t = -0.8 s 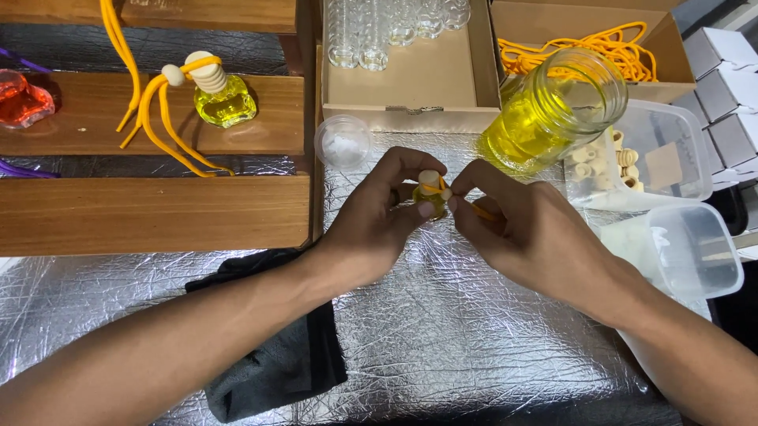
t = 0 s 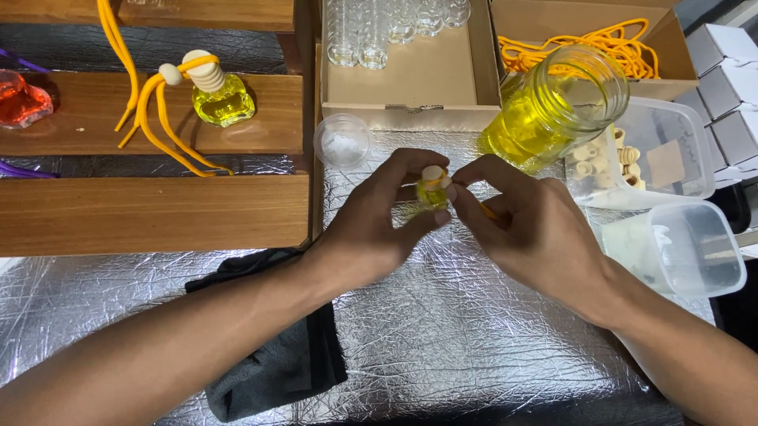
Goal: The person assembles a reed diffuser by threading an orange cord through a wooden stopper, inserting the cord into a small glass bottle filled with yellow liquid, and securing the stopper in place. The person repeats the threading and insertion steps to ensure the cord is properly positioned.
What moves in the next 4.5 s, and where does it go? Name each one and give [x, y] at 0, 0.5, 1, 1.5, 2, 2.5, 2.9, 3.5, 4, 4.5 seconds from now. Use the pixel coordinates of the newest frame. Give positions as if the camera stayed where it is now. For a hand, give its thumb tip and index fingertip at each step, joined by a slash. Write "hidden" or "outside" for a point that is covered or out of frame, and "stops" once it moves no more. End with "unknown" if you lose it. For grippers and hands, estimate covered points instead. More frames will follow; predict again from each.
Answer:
small yellow glass bottle with wooden cap and orange cord: [432, 189] [425, 187] [456, 180] [509, 143] [467, 172] [453, 186] [447, 182] stops
left hand: [447, 212]/[447, 170] [413, 207]/[443, 151] [434, 203]/[432, 128] [407, 182]/[378, 125] [418, 225]/[440, 229] [420, 213]/[437, 214] [419, 211]/[432, 215] [419, 218]/[428, 217] stops
right hand: [454, 200]/[455, 200] [469, 196]/[455, 180] [470, 193]/[467, 164] [512, 153]/[533, 124] [468, 180]/[480, 164] [452, 204]/[457, 184] [456, 189]/[448, 173] [451, 190]/[450, 182] [452, 189]/[449, 183] [456, 187]/[459, 193]

